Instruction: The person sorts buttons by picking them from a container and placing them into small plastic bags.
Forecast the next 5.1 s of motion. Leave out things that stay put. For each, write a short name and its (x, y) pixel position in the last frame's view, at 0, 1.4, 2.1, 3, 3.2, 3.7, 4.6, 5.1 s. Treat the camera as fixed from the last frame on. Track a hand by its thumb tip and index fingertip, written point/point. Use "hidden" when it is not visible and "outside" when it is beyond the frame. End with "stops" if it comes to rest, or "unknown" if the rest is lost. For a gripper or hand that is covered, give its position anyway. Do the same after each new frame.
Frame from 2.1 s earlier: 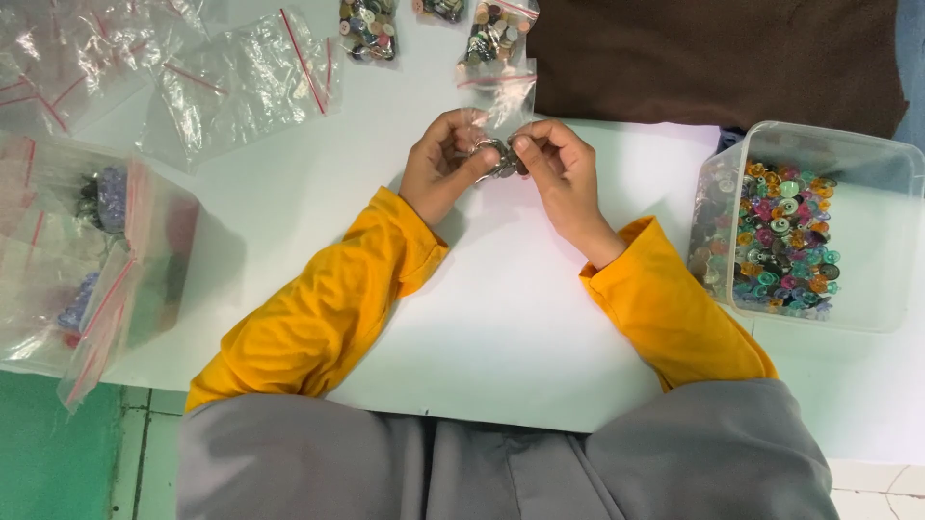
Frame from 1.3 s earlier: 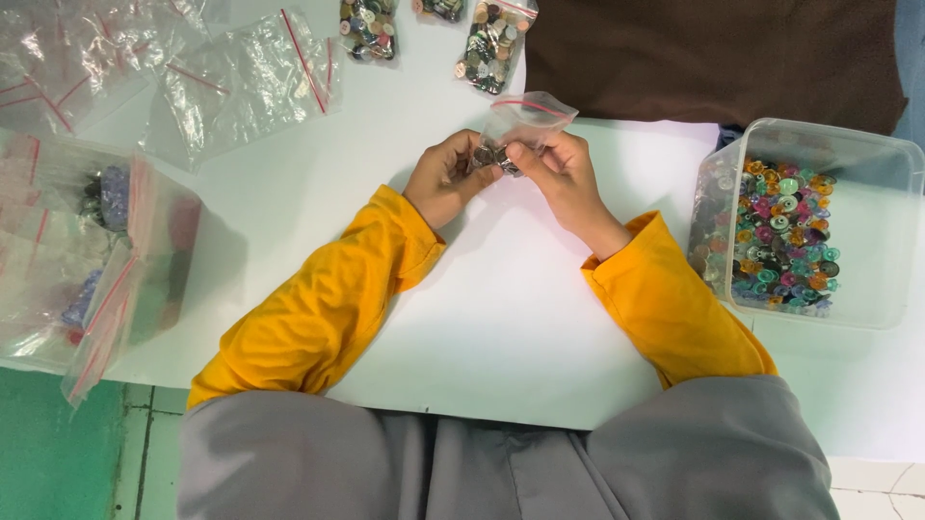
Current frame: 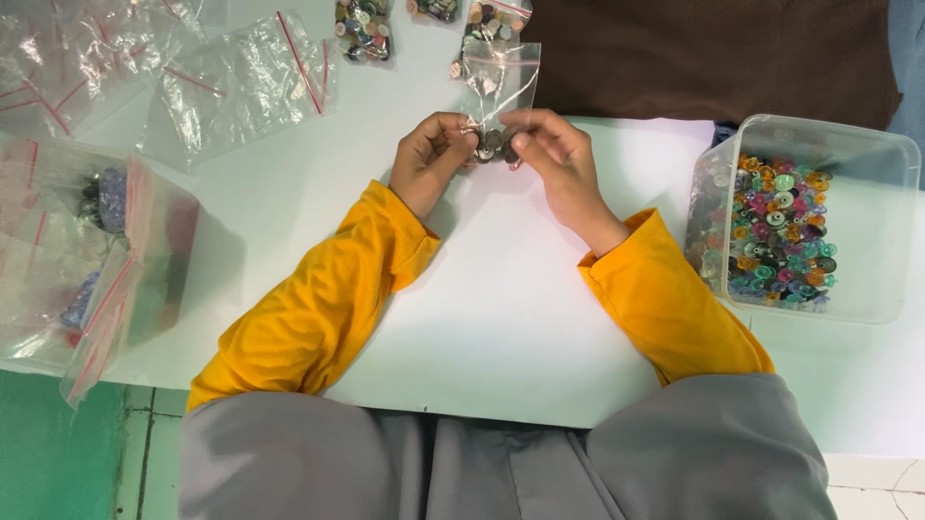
small zip bag of dark buttons: (499, 110) (493, 168) (487, 170) (488, 178) (488, 181) (488, 186) (490, 172) (490, 169)
left hand: (474, 137)/(475, 129) (494, 165)/(493, 151) (469, 127)/(461, 136) (479, 136)/(474, 140) (489, 147)/(481, 139) (489, 149)/(484, 152) (468, 127)/(466, 142) (471, 128)/(469, 138)
right hand: (512, 134)/(504, 122) (519, 127)/(511, 142) (524, 126)/(523, 139) (500, 140)/(507, 149) (500, 140)/(510, 152) (491, 150)/(494, 157) (512, 129)/(515, 145) (521, 124)/(524, 147)

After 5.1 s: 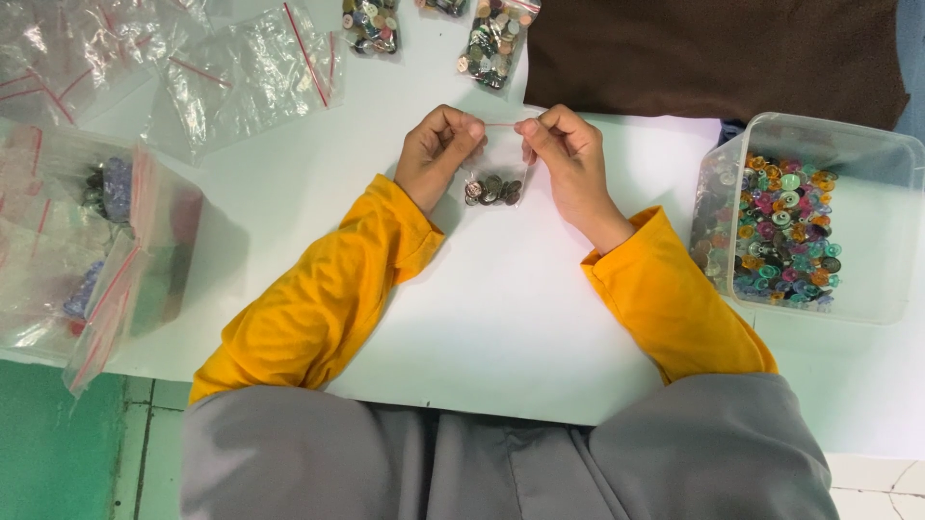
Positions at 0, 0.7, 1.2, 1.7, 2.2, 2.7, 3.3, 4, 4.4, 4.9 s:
small zip bag of dark buttons: (496, 166) (487, 162) (498, 119) (520, 106) (514, 104) (511, 99) (511, 99) (499, 119) (503, 140) (386, 157)
left hand: (478, 124)/(475, 134) (471, 120)/(469, 136) (494, 149)/(478, 147) (498, 161)/(491, 125) (500, 155)/(493, 118) (504, 146)/(495, 117) (488, 148)/(482, 121) (495, 145)/(491, 138) (493, 166)/(487, 152) (356, 205)/(341, 195)
right hand: (528, 121)/(530, 144) (492, 151)/(497, 160) (495, 147)/(498, 150) (515, 131)/(514, 128) (511, 134)/(508, 135) (508, 145)/(513, 121) (516, 130)/(514, 130) (506, 143)/(504, 137) (491, 162)/(489, 151) (366, 200)/(358, 182)

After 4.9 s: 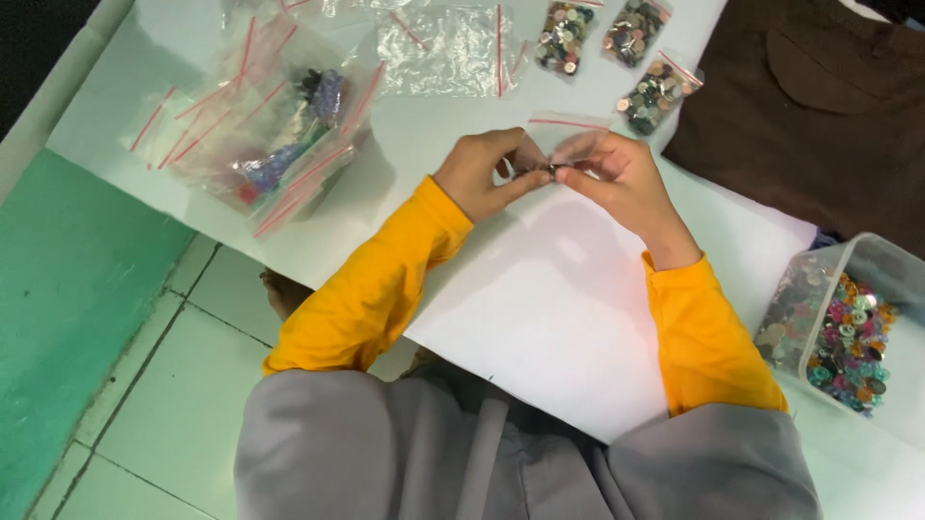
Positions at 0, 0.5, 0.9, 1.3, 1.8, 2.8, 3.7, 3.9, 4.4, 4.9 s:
small zip bag of dark buttons: (561, 150) (285, 133) (294, 183) (287, 174) (271, 166) (271, 166) hidden hidden hidden hidden
left hand: (546, 176)/(535, 164) (271, 175)/(229, 184) (264, 205)/(247, 186) (272, 204)/(229, 180) (484, 195)/(480, 172) (798, 269)/(829, 267) (814, 340)/(871, 292) (820, 320)/(852, 295) (923, 294)/outside (827, 334)/(898, 291)
right hand: (553, 176)/(555, 159) (276, 136)/(255, 118) (294, 169)/(266, 178) (283, 175)/(237, 143) (471, 144)/(467, 128) (777, 322)/(780, 295) (843, 363)/(896, 302) (862, 348)/(887, 317) outside outside

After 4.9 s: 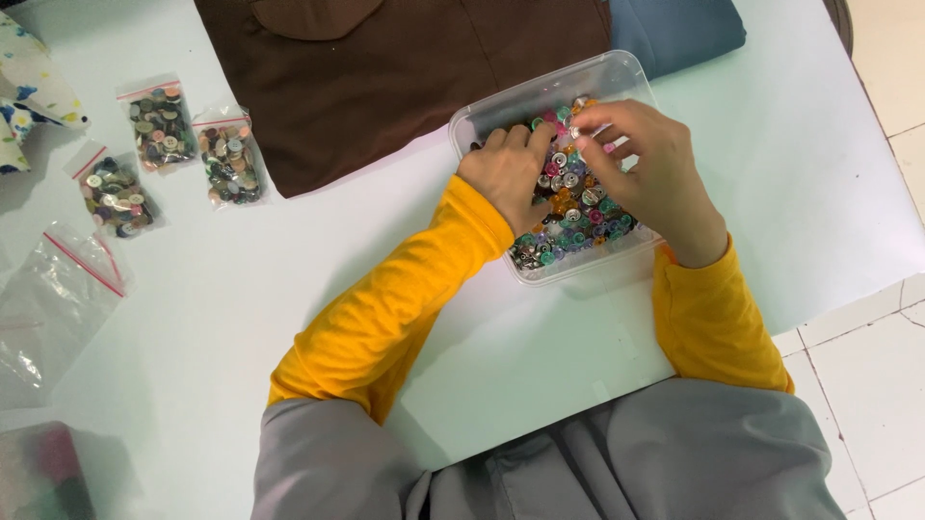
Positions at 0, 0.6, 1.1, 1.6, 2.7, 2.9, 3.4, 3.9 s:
left hand: (547, 213)/(545, 138) (533, 161)/(539, 132) (521, 176)/(529, 183) (546, 178)/(547, 165) (535, 199)/(535, 180) (523, 199)/(523, 189) (520, 216)/(528, 205) (554, 155)/(554, 145)
right hand: (582, 138)/(573, 127) (580, 151)/(568, 126) (571, 205)/(569, 188) (573, 166)/(559, 152) (567, 157)/(569, 148) (568, 166)/(573, 149) (578, 154)/(566, 149) (583, 140)/(565, 136)

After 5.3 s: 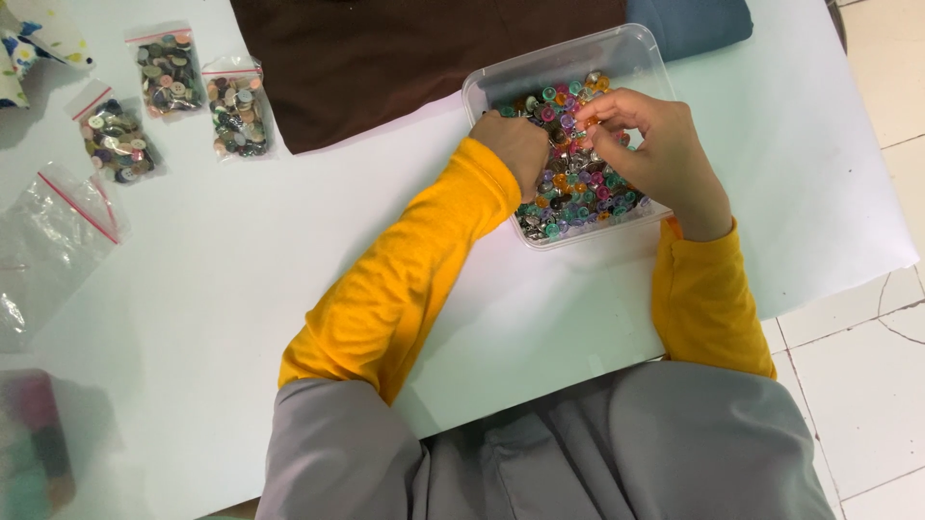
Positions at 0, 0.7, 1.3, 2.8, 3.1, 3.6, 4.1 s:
orange button: hidden (471, 98) hidden (334, 208) stops
orange button: (590, 124) (600, 100) hidden (374, 190) (376, 187) stops
left hand: (529, 197)/(524, 183) (474, 121)/(471, 105) (316, 221)/(323, 217) (314, 218)/(295, 188) (429, 208)/(427, 174) (570, 179)/(571, 97) (574, 109)/(576, 101)
right hand: (589, 132)/(580, 121) (610, 115)/(600, 106) (369, 253)/(363, 248) (357, 234)/(340, 204) (497, 162)/(488, 141) (570, 183)/(572, 120) (595, 117)/(589, 91)

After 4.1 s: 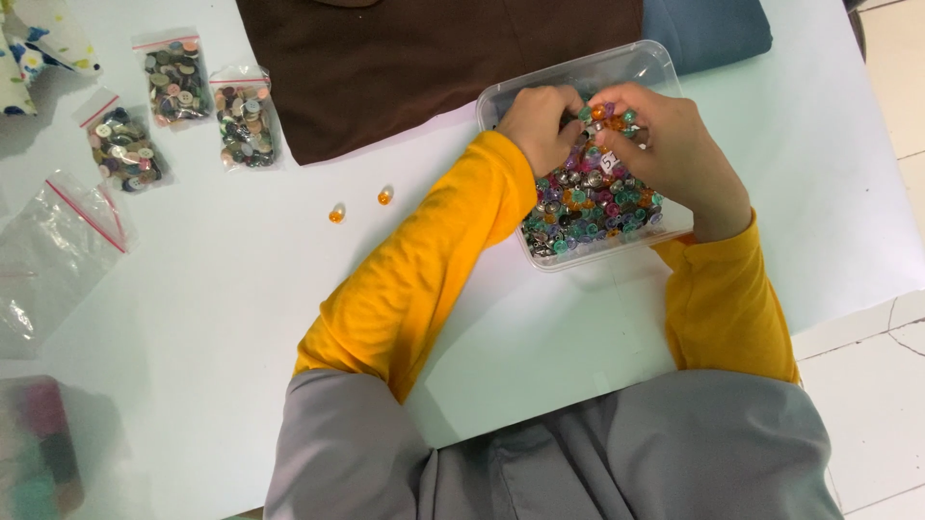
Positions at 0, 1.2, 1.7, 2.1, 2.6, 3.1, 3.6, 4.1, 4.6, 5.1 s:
orange button: hidden hidden hidden (568, 101) (587, 89) (586, 107) (510, 133) (249, 244) (223, 253) (219, 249)
orange button: hidden (610, 100) (607, 107) (601, 110) (603, 101) (600, 111) (608, 102) (472, 157) (357, 203) (259, 243)
left hand: (578, 123)/(580, 114) (590, 115)/(596, 82) (567, 90)/(594, 74) (598, 125)/(610, 99) (586, 98)/(592, 86) (587, 125)/(600, 113) (510, 140)/(528, 129) (252, 247)/(251, 238) (229, 260)/(225, 242) (228, 256)/(221, 234)
right hand: (599, 136)/(593, 109) (624, 89)/(600, 69) (613, 100)/(599, 73) (605, 104)/(605, 85) (622, 85)/(618, 93) (613, 99)/(600, 139) (599, 106)/(595, 93) (366, 330)/(344, 336) (257, 252)/(243, 256) (264, 244)/(248, 236)

